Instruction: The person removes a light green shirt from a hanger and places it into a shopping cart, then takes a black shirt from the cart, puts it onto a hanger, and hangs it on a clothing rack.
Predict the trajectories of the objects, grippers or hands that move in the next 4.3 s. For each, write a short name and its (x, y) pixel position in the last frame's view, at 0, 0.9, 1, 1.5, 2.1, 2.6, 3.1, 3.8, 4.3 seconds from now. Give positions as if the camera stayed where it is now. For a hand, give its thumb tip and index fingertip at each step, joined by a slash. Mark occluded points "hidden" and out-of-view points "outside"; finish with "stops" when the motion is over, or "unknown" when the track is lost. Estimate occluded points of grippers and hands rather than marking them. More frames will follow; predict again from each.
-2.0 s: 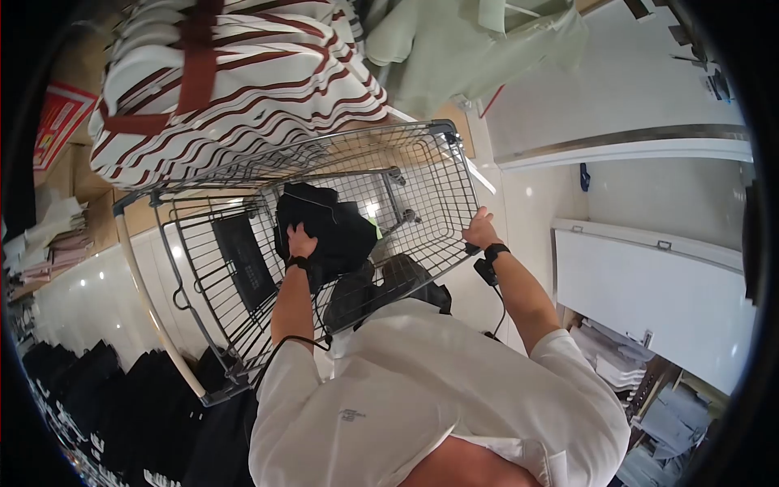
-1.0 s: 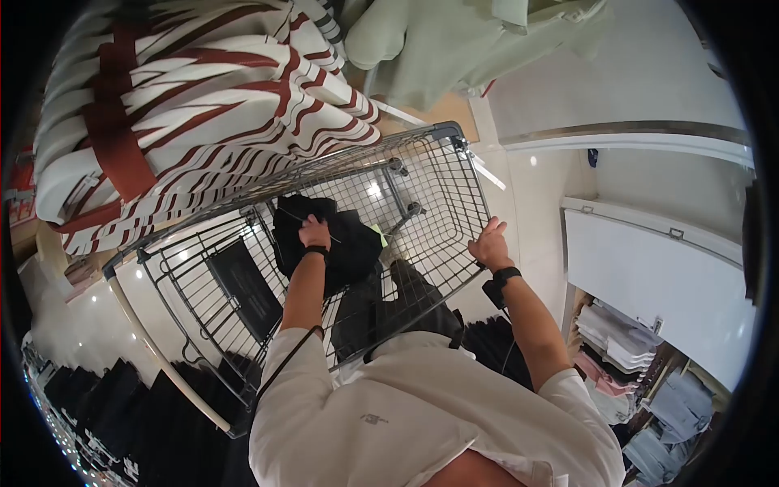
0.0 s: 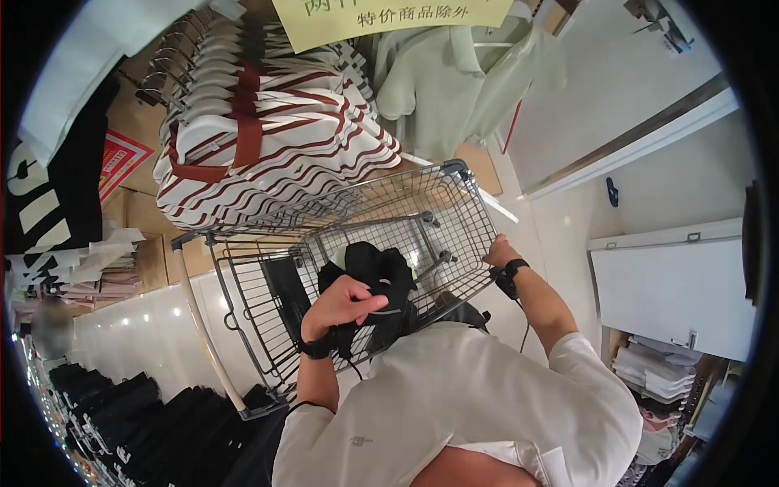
black polo shirt: (375, 286) (431, 283) (434, 283) (434, 266) (413, 266) (414, 264) (414, 263) (430, 246) (400, 255)
white hanger with metal hook: (493, 202) (493, 202) (493, 202) (493, 202) (493, 202) (489, 198) (511, 203) (570, 249) (531, 254)
left hand: (386, 299)/(360, 318) (434, 272)/(420, 278) (441, 272)/(429, 260) (392, 244)/(387, 232) (386, 287)/(384, 280) (401, 279)/(400, 270) (400, 282)/(395, 273) (422, 218)/(407, 205) (482, 284)/(488, 241)
right hand: (485, 255)/(499, 238) (479, 261)/(478, 244) (486, 262)/(484, 246) (517, 222)/(512, 207) (510, 241)/(502, 233) (478, 203)/(478, 188) (496, 205)/(494, 199) (565, 261)/(563, 240) (498, 267)/(504, 220)

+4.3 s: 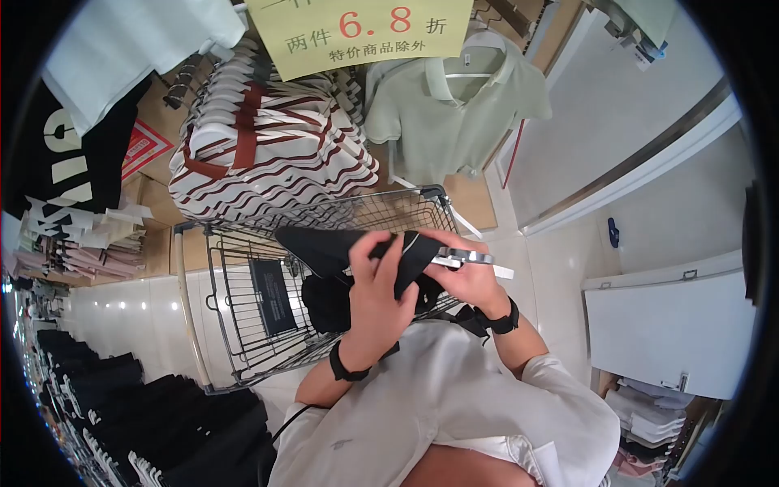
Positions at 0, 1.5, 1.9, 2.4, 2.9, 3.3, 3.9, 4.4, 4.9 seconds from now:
black polo shirt: (353, 256) (340, 288) (327, 289) (338, 269) (344, 258) (365, 252) (351, 232) (357, 217) (332, 249)
white hanger with metal hook: (453, 257) (370, 222) (298, 222) (294, 197) (296, 203) (343, 201) (406, 152) (403, 152) (372, 193)
left hand: (401, 279)/(397, 235) (323, 274)/(296, 252) (264, 279)/(245, 275) (255, 270)/(241, 262) (257, 271)/(247, 257) (287, 266)/(278, 242) (259, 244)/(217, 234) (313, 243)/(292, 240) (365, 251)/(350, 236)
right hand: (422, 267)/(429, 225) (379, 247)/(382, 212) (432, 209)/(426, 198) (469, 187)/(460, 175) (474, 164)/(471, 156) (437, 257)/(427, 218) (455, 192)/(459, 166) (449, 198)/(455, 168) (422, 233)/(426, 202)

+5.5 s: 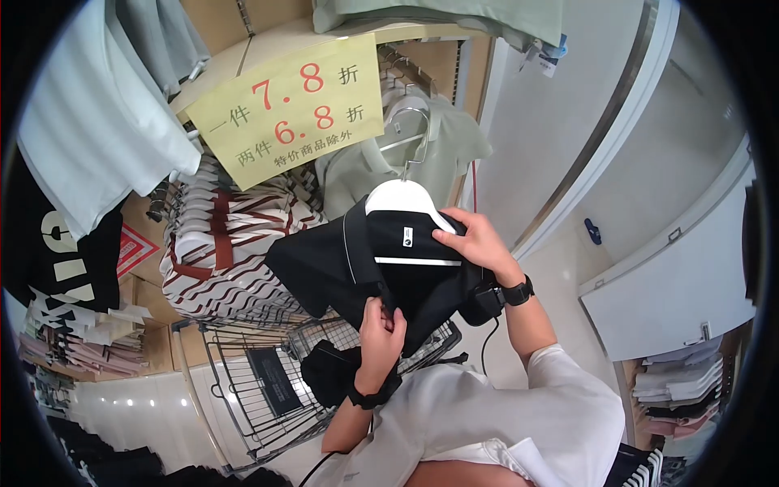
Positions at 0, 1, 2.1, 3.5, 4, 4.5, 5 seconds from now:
black polo shirt: (377, 274) (355, 304) (515, 187) (403, 185) stops
white hanger with metal hook: (400, 198) (328, 246) (560, 84) (412, 115) stops
left hand: (395, 313)/(385, 303) (277, 339)/(264, 331) (331, 347)/(336, 353) (358, 376)/(358, 381) (335, 392)/(334, 399) (296, 392)/(302, 394) (344, 387)/(335, 391)
right hand: (434, 236)/(435, 218) (357, 257)/(351, 211) (588, 96)/(589, 80) (434, 121)/(432, 109) (452, 245)/(463, 233) (429, 328)/(438, 296) (427, 334)/(439, 297)

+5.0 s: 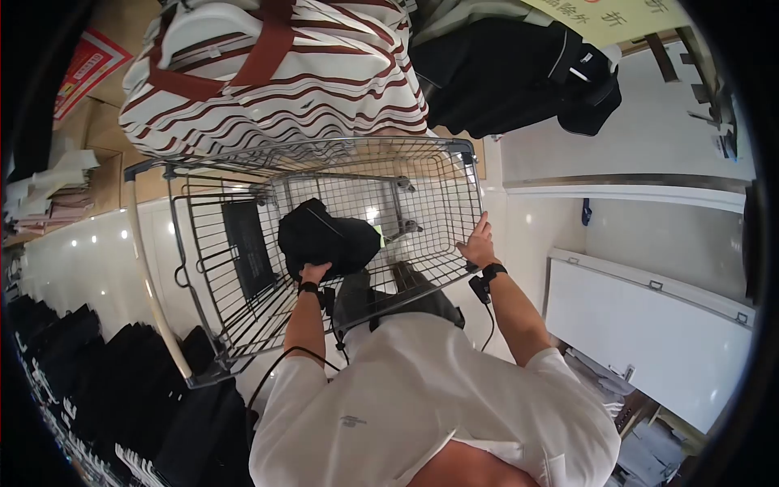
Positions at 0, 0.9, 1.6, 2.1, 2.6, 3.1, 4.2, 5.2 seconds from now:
black polo shirt: (326, 240) (332, 237) (337, 269) (379, 229) (384, 253) (395, 272) (410, 254) (429, 237)
white hanger with metal hook: (486, 178) (486, 178) (486, 178) (486, 178) (486, 178) (465, 160) (598, 229) (538, 280)
left hand: (329, 267)/(314, 267) (328, 228)/(332, 234) (333, 322)/(333, 276) (208, 279)/(201, 252) (314, 264)/(303, 246) (384, 301)/(379, 282) (398, 248)/(387, 213) (512, 317)/(519, 292)
right hand: (457, 246)/(488, 214) (456, 244)/(489, 211) (369, 238)/(364, 205) (561, 218)/(579, 192) (480, 249)/(474, 231) (472, 183)/(477, 165) (603, 244)/(604, 236) (531, 299)/(542, 263)

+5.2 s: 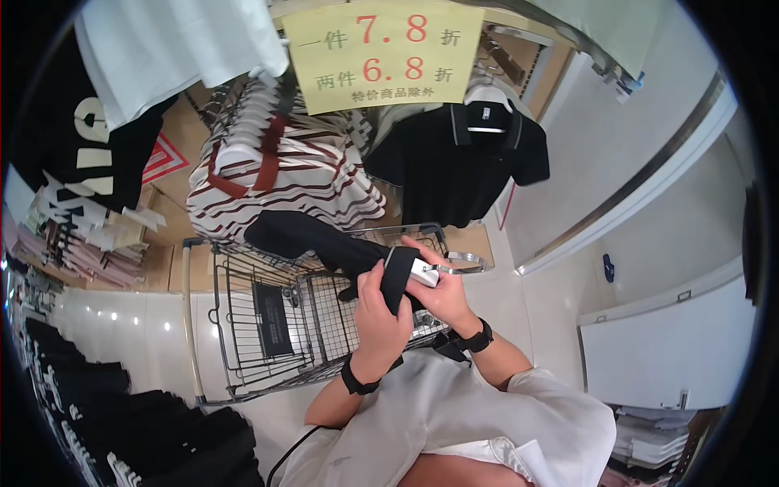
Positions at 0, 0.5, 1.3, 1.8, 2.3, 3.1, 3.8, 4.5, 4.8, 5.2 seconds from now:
black polo shirt: (335, 250) (312, 237) (323, 221) (341, 211) (359, 274) (530, 135) (571, 191) (509, 182) (468, 188) (472, 184)
white hanger with metal hook: (422, 272) (426, 239) (379, 207) (388, 202) (372, 246) (501, 161) (562, 121) (497, 121) stops
left hand: (398, 297)/(376, 263) (362, 291)/(347, 286) (365, 341)/(361, 333) (369, 335)/(362, 330) (338, 319)/(335, 325) (447, 278)/(411, 218) (490, 230)/(479, 221) (427, 237)/(420, 239) (428, 233)/(420, 238) (482, 231)/(461, 229)
right hand: (404, 277)/(404, 250) (408, 254)/(409, 226) (368, 208)/(370, 208) (377, 205)/(381, 203) (368, 262)/(368, 224) unknown

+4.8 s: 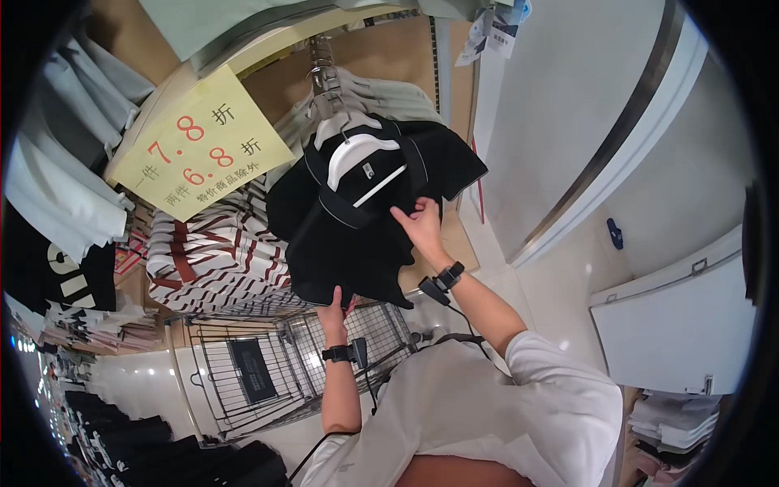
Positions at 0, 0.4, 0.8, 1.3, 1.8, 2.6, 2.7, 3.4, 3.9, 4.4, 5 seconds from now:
black polo shirt: (365, 231) (367, 226) (379, 216) (387, 218) (385, 226) stops
left hand: (337, 287)/(335, 290) (387, 278)/(365, 279) (390, 227)/(377, 231) (397, 240)/(393, 243) (406, 242)/(402, 249) (410, 245)/(407, 255) (409, 246)/(406, 255) (403, 247)/(404, 259) (413, 244)/(410, 252) (417, 248)/(414, 253) (412, 234)/(394, 243)
right hand: (399, 206)/(421, 196) (404, 226)/(414, 235) (407, 253)/(411, 247) (409, 249)/(414, 240) (419, 243)/(426, 240) (419, 247)/(423, 240) (418, 247)/(422, 240) (415, 251)/(415, 246) (422, 242)/(424, 236) stops

